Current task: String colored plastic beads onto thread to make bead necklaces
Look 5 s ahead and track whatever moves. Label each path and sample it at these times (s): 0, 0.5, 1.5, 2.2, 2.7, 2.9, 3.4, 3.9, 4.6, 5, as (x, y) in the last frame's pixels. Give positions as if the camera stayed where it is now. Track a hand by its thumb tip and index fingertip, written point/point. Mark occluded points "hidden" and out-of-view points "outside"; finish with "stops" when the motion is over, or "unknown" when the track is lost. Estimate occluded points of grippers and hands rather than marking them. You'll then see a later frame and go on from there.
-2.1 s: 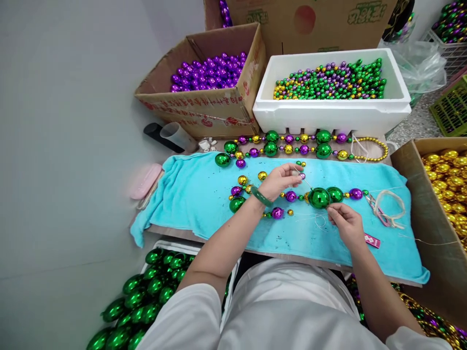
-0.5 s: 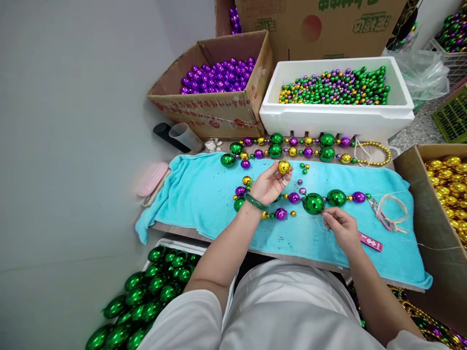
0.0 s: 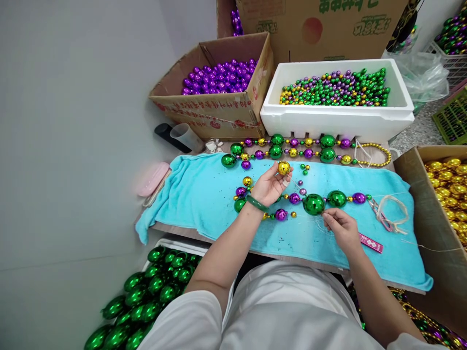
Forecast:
long needle with thread: (323, 212) (322, 212) (308, 189) (315, 191) (336, 179) (350, 184) (426, 165) (375, 183) (323, 188) (319, 189)
large green bead: (313, 204) (314, 203) (315, 211) (306, 227) (309, 223) (310, 222) (295, 224) (278, 225) stops
small purple bead: (303, 192) (303, 191) (310, 199) hidden hidden hidden (301, 221) (293, 222) stops
medium gold bead: (284, 169) (288, 172) (307, 192) (313, 220) (319, 212) (316, 234) (312, 219) (303, 219) stops
small green bead: (305, 172) (305, 172) (305, 172) (305, 172) (305, 172) (305, 172) (305, 172) (305, 172) (304, 161) (298, 161)
left hand: (277, 162)/(285, 166) (284, 167)/(287, 168) (304, 184)/(305, 183) (322, 174)/(319, 175) (329, 218)/(329, 197) (325, 231)/(325, 228) (304, 234)/(302, 221) (301, 180)/(301, 179) (304, 160)/(308, 159) (296, 161)/(300, 157)
right hand: (324, 215)/(323, 219) (324, 214)/(323, 218) (319, 221)/(320, 223) (315, 210)/(312, 206) (330, 200)/(329, 201) (350, 197)/(347, 197) (408, 195)/(407, 197) (370, 200)/(370, 197) (340, 211)/(336, 210) (337, 211)/(334, 210)

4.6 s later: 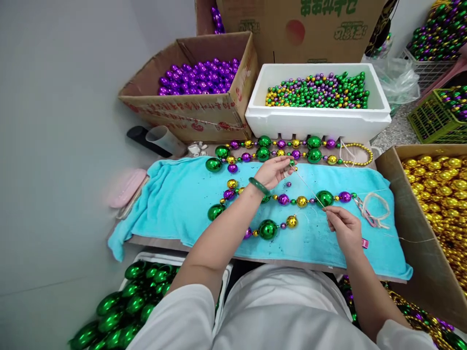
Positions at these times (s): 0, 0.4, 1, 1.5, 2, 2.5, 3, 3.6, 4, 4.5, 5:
long needle with thread: (311, 191) (307, 191) (306, 191) (306, 181) (310, 192) (292, 200) (294, 200) (299, 199) (302, 179) (313, 177) (307, 179)
small green bead: (292, 163) (285, 165) (284, 165) (319, 199) (316, 203) (304, 212) (305, 211) (308, 209) (318, 202) (329, 202) (326, 203)
medium purple bead: (232, 168) (232, 168) (232, 168) (239, 166) (247, 163) (262, 170) (265, 170) (280, 178) (312, 193) (323, 192) (318, 195)
small gold bead: (296, 169) (296, 169) (296, 169) (296, 169) (296, 169) (296, 169) (296, 169) (296, 169) (296, 169) (300, 163) (294, 160)
left hand: (291, 163)/(295, 162) (283, 164)/(287, 160) (284, 166)/(282, 158) (262, 167)/(263, 164) (249, 166)/(250, 162) (258, 167)/(264, 164) (261, 166)/(267, 165) (285, 182)/(279, 171) (295, 189)/(298, 181) (301, 168)/(304, 166) (292, 159)/(297, 158)
right hand: (327, 213)/(324, 211) (325, 213)/(322, 211) (323, 212)/(320, 211) (323, 207)/(321, 206) (320, 209)/(317, 208) (311, 218)/(307, 218) (311, 217)/(307, 217) (311, 214)/(311, 215) (320, 207)/(319, 208) (331, 208)/(330, 209) (329, 209)/(328, 210)

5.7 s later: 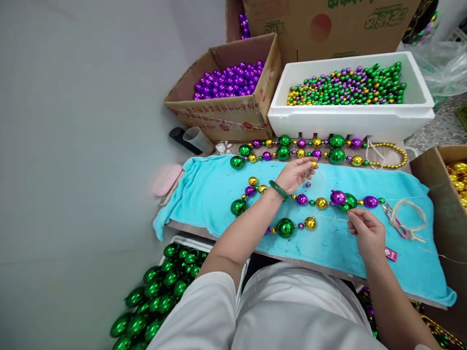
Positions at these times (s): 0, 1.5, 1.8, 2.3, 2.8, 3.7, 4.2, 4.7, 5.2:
long needle with thread: (327, 183) (296, 195) (296, 196) (308, 198) (317, 203) (339, 199) (373, 190) (442, 207) outside
large green bead: (285, 228) (285, 228) (285, 228) (285, 228) (285, 228) (285, 228) (285, 228) (280, 226) (245, 217)
small green bead: (345, 207) (323, 215) (324, 214) (324, 212) (335, 221) hidden hidden (317, 230) (281, 221)
medium purple bead: (338, 198) (314, 206) (314, 206) (315, 206) (325, 212) (323, 231) (324, 228) (325, 226) (290, 222)
small gold bead: (314, 164) (303, 197) (303, 197) (305, 197) (316, 203) hidden hidden (305, 217) (305, 217)
large green bead: (237, 162) (275, 175) (275, 177) (291, 187) (303, 191) (325, 221) (341, 226) (308, 231) (308, 231)
left hand: (314, 164)/(317, 161) (266, 166)/(280, 172) (268, 168)/(280, 172) (291, 189)/(294, 172) (294, 179)/(303, 176) (354, 171)/(365, 169) (354, 243)/(354, 216) (317, 241)/(318, 224) (273, 225)/(279, 216)
right hand: (349, 213)/(348, 215) (329, 220)/(328, 222) (330, 219)/(329, 222) (329, 217)/(328, 218) (335, 223)/(331, 213) (331, 214)/(327, 212) (358, 212)/(355, 205) (430, 221)/(430, 213) (440, 215)/(441, 209)

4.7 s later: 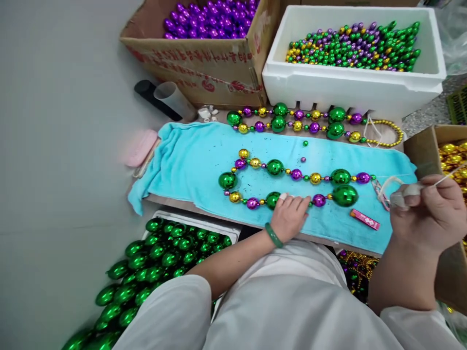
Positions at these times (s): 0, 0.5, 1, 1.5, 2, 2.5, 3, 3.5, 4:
long needle with thread: (449, 176) outside (385, 152) (340, 175) (324, 168) (322, 168) hidden hidden hidden
large green bead: (273, 200) (235, 190) hidden hidden hidden hidden hidden hidden hidden
small green bead: (310, 203) (273, 195) (277, 193) stops
medium purple bead: (319, 200) (282, 197) (286, 192) stops
small purple bead: (303, 159) (303, 159) (303, 150) (302, 138) (297, 136) (297, 139) (312, 143) outside hidden
left hand: (309, 214)/(312, 198) (266, 199)/(271, 191) (305, 160)/(308, 158) (303, 140)/(304, 133) (295, 136)/(301, 130) (293, 134)/(300, 139) (311, 142)/(319, 140) outside outside
right hand: (432, 190)/(435, 182) (434, 187)/(435, 182) (377, 181)/(371, 174) (349, 190)/(345, 187) (343, 192)/(339, 189) (342, 191)/(339, 190) (348, 201)/(343, 201) unknown

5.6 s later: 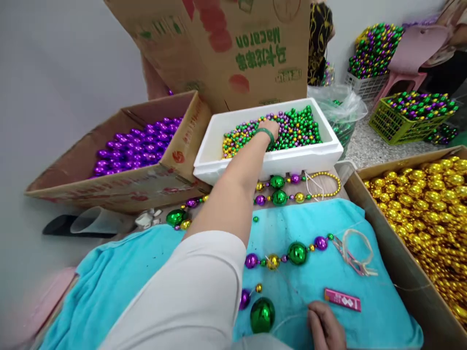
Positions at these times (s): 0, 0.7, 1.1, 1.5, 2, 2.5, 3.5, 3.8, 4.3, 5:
long needle with thread: hidden (275, 301) (266, 310) (271, 295) (269, 304) (264, 303) (270, 295) (272, 287) (289, 286) (287, 259)
small purple bead: hidden (226, 284) (204, 305) (276, 317) (281, 329) (278, 332) (286, 325) (287, 318) (296, 305) (313, 299)
medium gold bead: (187, 265) (187, 265) (187, 265) (187, 265) (197, 262) (209, 280) (219, 271) (236, 282) (271, 295) (303, 281)
small green bead: (256, 220) (256, 220) (256, 220) (256, 220) (256, 220) (256, 220) (256, 220) (256, 220) (256, 220) (267, 229)
left hand: (279, 135)/(281, 131) (225, 279)/(232, 268) (207, 300)/(218, 284) (213, 282)/(219, 266) (193, 262)/(200, 253) (203, 274)/(214, 273) (211, 265)/(224, 265) (232, 284)/(237, 271) (270, 310)/(274, 278) (265, 233)/(268, 226)
right hand: (311, 312)/(307, 309) (302, 342)/(299, 334) outside/(292, 345) (295, 336)/(295, 330) (291, 335)/(290, 329) (290, 338)/(289, 334) (297, 331)/(295, 326) (297, 322)/(295, 319) (304, 309)/(303, 306) (320, 305)/(317, 303)

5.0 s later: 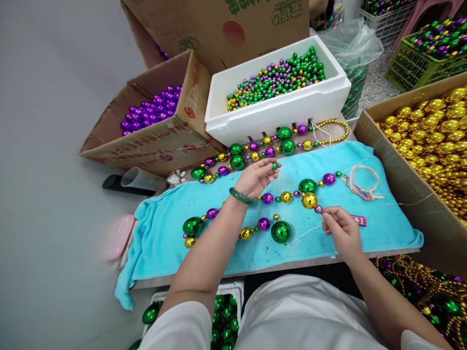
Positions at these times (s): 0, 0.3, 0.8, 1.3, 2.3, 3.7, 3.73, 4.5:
long needle with thread: (295, 187) (288, 192) (282, 197) (294, 206) (350, 222) (330, 205) (330, 204) (403, 176)
partly strung bead necklace: (268, 198) (268, 198) (268, 198) (268, 198) (247, 200) (230, 206) (229, 206) (228, 202)
medium purple bead: (263, 225) (263, 225) (263, 225) (263, 225) (263, 225) (220, 232) (219, 233) (208, 226)
large green bead: (281, 231) (281, 231) (281, 231) (281, 231) hidden (245, 229) (251, 228) (215, 231)
small purple bead: (318, 209) (314, 215) (309, 219) (306, 224) (300, 234) (259, 229) (259, 229) hidden
medium gold bead: (309, 200) (304, 206) (298, 211) (297, 229) (308, 231) (268, 228) (268, 228) hidden
small green bead: (275, 166) (265, 179) (258, 182) (296, 214) (319, 221) (280, 228) (280, 228) hidden
left hand: (273, 166)/(276, 162) (263, 181)/(266, 172) (255, 184)/(257, 175) (290, 199)/(294, 199) (315, 246)/(314, 216) (236, 237)/(238, 224) (248, 237)/(250, 222) (244, 232)/(251, 227)
right hand: (325, 214)/(323, 216) (321, 219)/(320, 221) (317, 224)/(316, 225) (316, 230)/(315, 225) (352, 217)/(349, 215) (326, 209)/(328, 209) (326, 210)/(328, 210) (432, 187)/(422, 185)

